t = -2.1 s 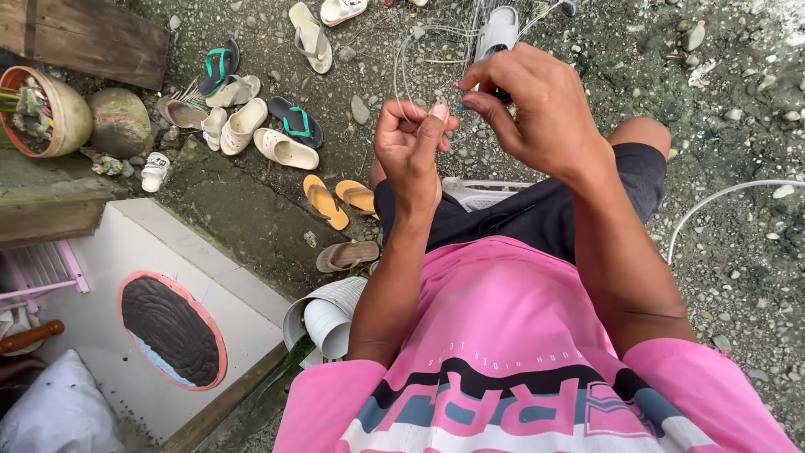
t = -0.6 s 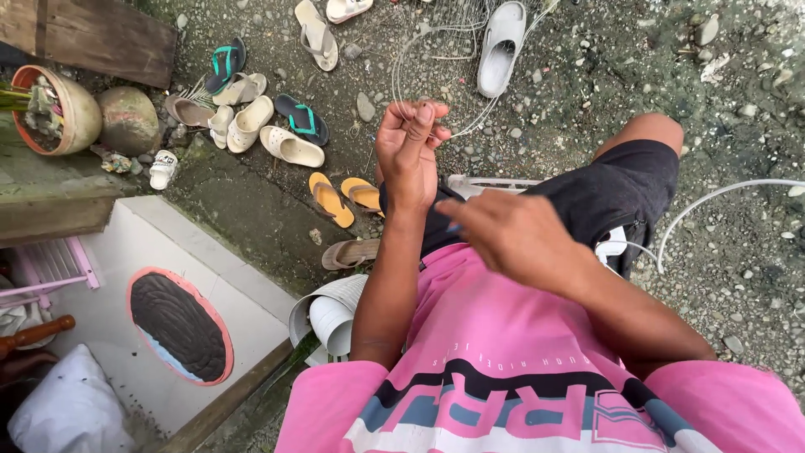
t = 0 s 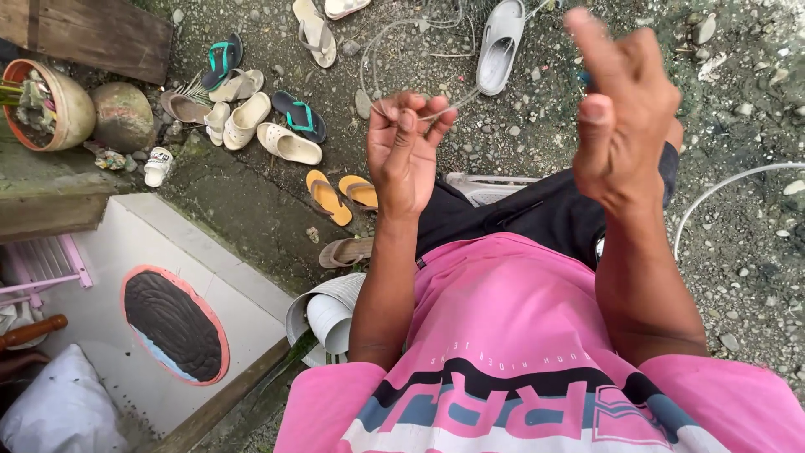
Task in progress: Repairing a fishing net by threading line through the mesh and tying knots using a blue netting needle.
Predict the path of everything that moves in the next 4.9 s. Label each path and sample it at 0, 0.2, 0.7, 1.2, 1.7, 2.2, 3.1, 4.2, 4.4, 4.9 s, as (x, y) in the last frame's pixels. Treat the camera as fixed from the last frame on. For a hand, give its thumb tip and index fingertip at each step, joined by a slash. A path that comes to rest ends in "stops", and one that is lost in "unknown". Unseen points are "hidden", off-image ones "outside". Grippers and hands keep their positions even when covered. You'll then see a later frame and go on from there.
blue netting needle: (585, 78) (492, 105) (486, 121) (497, 110) (504, 110) (498, 115) (435, 316) (468, 134) (453, 303) (479, 201)
translucent fishing net with edge line: (430, 117) (452, 121) (453, 129) (455, 128) (456, 126) (462, 125) (474, 117) (454, 116) (482, 119) (468, 117)
left hand: (412, 118)/(404, 116) (444, 124)/(426, 123) (470, 134)/(442, 131) (471, 133)/(448, 133) (470, 131)/(443, 128) (481, 130)/(453, 122) (494, 132)/(456, 117) (469, 118)/(455, 125) (497, 127)/(462, 120) (490, 120)/(448, 118)
right hand: (603, 108)/(579, 16) (493, 96)/(502, 81) (493, 106)/(497, 111) (512, 101)/(513, 112) (522, 101)/(518, 108) (512, 98)/(513, 108) (435, 313)/(410, 326) (480, 139)/(464, 116) (437, 314)/(442, 319) (465, 183)/(456, 165)

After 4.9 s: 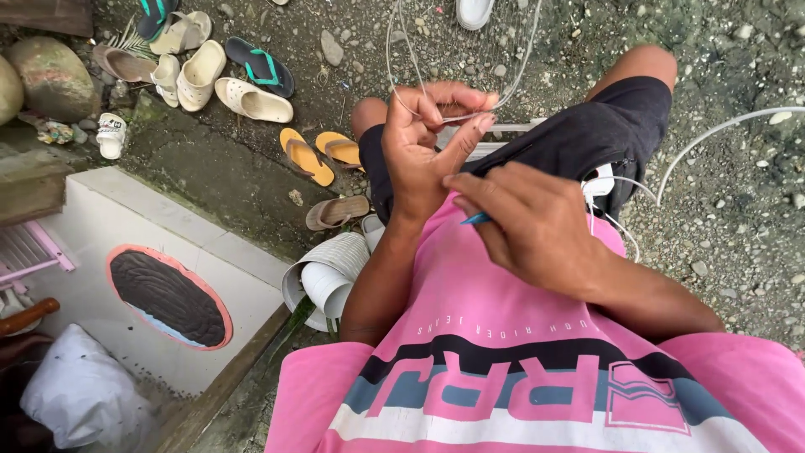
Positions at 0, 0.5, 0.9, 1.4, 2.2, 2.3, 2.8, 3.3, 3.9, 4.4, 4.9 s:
blue netting needle: (478, 219) (435, 227) (421, 217) (444, 207) (501, 96) (500, 93) (516, 101) (457, 281) (495, 189) (482, 149) (469, 111)
translucent fishing net with edge line: (460, 118) (438, 117) (430, 109) (434, 103) (424, 89) (425, 85) (456, 69) (498, 88) (451, 116) stops
left hand: (486, 120)/(438, 120) (461, 115)/(417, 113) (455, 107)/(416, 107) (453, 104)/(414, 106) (447, 85)/(430, 107) (454, 81)/(440, 109) (488, 66)/(459, 87) (489, 66)/(462, 90) (475, 111)/(434, 113) (435, 125)/(418, 123) (429, 116)/(433, 115)
right hand: (461, 199)/(450, 179) (425, 210)/(404, 183) (400, 197)/(381, 162) (420, 184)/(386, 158) (491, 84)/(500, 91) (491, 87)/(493, 87) (484, 98)/(487, 79) (449, 297)/(433, 302) (482, 192)/(465, 174) (510, 164)/(479, 128) (482, 98)/(490, 94)

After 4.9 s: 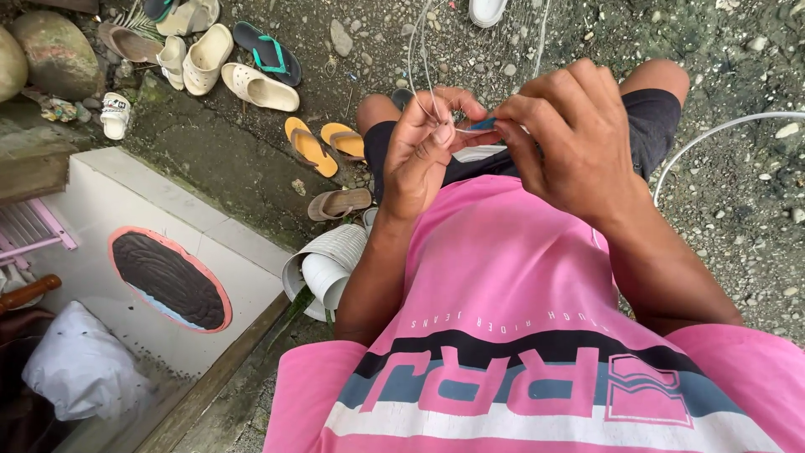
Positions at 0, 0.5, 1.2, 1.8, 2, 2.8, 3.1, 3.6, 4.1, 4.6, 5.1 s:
blue netting needle: (485, 125) (490, 130) (545, 147) (522, 131) (494, 121) (508, 115) (501, 124) (641, 161) (655, 106) (533, 248) (493, 129)
translucent fishing net with edge line: (463, 130) (462, 130) (460, 113) (482, 128) (465, 132) (463, 128) (458, 127) (474, 135) (469, 126) (488, 164) (444, 131)
left hand: (445, 128)/(449, 126) (448, 131)/(448, 124) (444, 116)/(429, 113) (451, 115)/(446, 126) (451, 117)/(446, 128) (452, 111)/(453, 120) (451, 118)/(452, 124) (482, 146)/(466, 129) (472, 133)/(460, 123) (498, 175)/(473, 157) (448, 136)/(454, 145)
right hand: (499, 114)/(507, 109) (505, 122)/(509, 114) (523, 173)/(560, 124) (525, 128)/(539, 123) (497, 106)/(512, 115) (496, 114)/(513, 101) (496, 126)/(510, 113) (551, 175)/(581, 112) (603, 118)/(585, 120) (494, 279)/(469, 240) (500, 112)/(515, 121)

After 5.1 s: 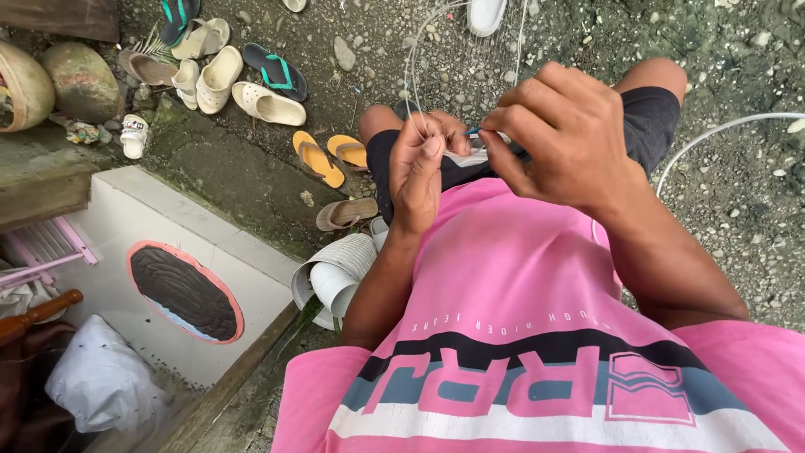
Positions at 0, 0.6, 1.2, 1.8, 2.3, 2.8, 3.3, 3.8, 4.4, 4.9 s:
blue netting needle: (475, 132) (471, 150) (560, 249) (504, 164) (478, 147) (406, 288) (468, 198) (454, 176) (462, 192) (468, 205)
translucent fishing net with edge line: (430, 136) (454, 152) (486, 180) (459, 170) (450, 158) (443, 153) (428, 154) (427, 151) (439, 160) (416, 146)
left hand: (433, 141)/(442, 149) (436, 145)/(451, 147) (490, 197)/(484, 185) (442, 153)/(458, 161) (433, 143)/(445, 151) (410, 144)/(425, 152) (413, 143)/(426, 151) (430, 154)/(436, 151) (411, 148)/(413, 154) (401, 125)/(381, 132)
right hand: (481, 116)/(496, 124) (480, 147)/(472, 127) (509, 243)/(499, 229) (497, 164)/(505, 151) (468, 143)/(473, 137) (389, 314)/(387, 313) (453, 181)/(470, 150) (442, 170)/(461, 126) (494, 224)/(488, 191) (441, 219)/(425, 180)

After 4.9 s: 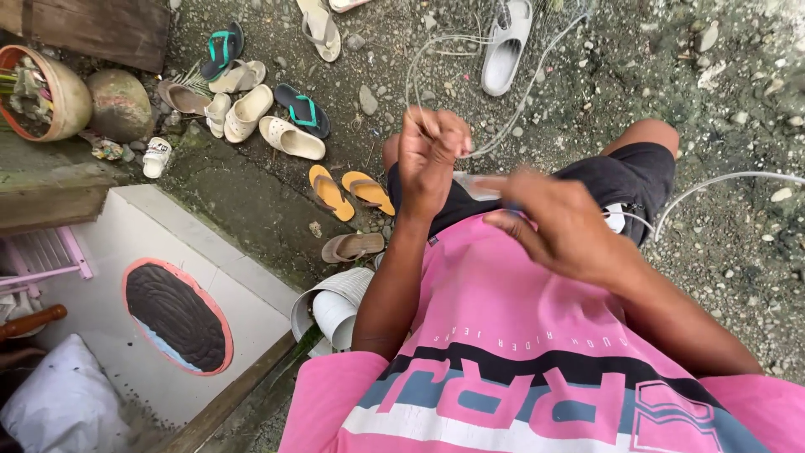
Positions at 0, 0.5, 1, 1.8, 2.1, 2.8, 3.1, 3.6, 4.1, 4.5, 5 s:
blue netting needle: (514, 208) (418, 175) (354, 102) (331, 140) (345, 140) (372, 161) (375, 163) (363, 154) (365, 155) (354, 142) (293, 108)
translucent fishing net with edge line: (468, 155) hidden hidden (383, 108) (405, 104) (421, 121) (423, 124) (424, 120) (420, 125) (417, 109) (371, 69)
small metal line clipper: hidden hidden hidden (489, 152) (487, 125) (442, 104) (441, 101) (452, 120) (431, 123) (466, 108) hidden
left hand: (458, 135)/(437, 141) (459, 126)/(473, 102) (376, 87)/(381, 92) (348, 101)/(355, 87) (361, 101)/(370, 94) (400, 119)/(412, 106) (405, 120)/(417, 107) (388, 117)/(399, 99) (396, 116)/(409, 97) (374, 105)/(386, 89) (305, 70)/(314, 60)
right hand: (488, 219)/(476, 184) (412, 178)/(408, 159) (508, 213)/(513, 204) (485, 133)/(469, 119) (461, 116)/(468, 118) (440, 104)/(436, 92) (448, 106)/(448, 95) (449, 125)/(451, 117) (434, 122)/(439, 114) (473, 112)/(468, 107) (489, 206)/(487, 202)

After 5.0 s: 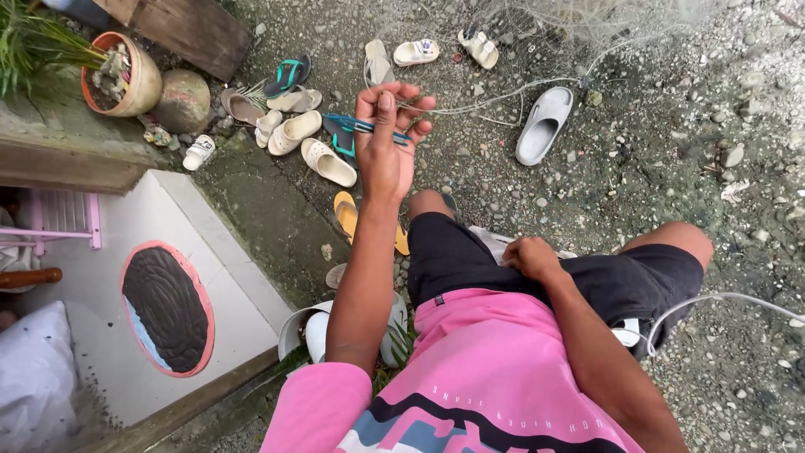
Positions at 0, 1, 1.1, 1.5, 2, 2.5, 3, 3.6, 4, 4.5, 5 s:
blue netting needle: (367, 128) (377, 140) (375, 139) (381, 137) (449, 164) (392, 132) (366, 114) (363, 110) (374, 106) (400, 139) (406, 150)
translucent fishing net with edge line: (443, 111) (512, 164) (514, 159) (538, 151) (622, 173) (606, 163) (535, 152) (493, 116) (506, 143) (501, 123) (495, 188)
left hand: (387, 99)/(397, 93) (389, 113)/(394, 109) (387, 114)/(393, 108) (400, 109)/(408, 111) (475, 142)/(472, 138) (413, 106)/(414, 107) (384, 86)/(381, 83) (392, 85)/(388, 79) (391, 90)/(396, 82) (421, 112)/(444, 110) (414, 124)/(433, 123)
right hand: (506, 265)/(505, 261) (660, 191)/(656, 176) (673, 186)/(669, 175) (711, 195)/(725, 194) outside outside (733, 178)/(748, 167) (599, 100)/(593, 101) (559, 147)/(570, 122) (578, 90)/(582, 87) (562, 159)/(558, 147)

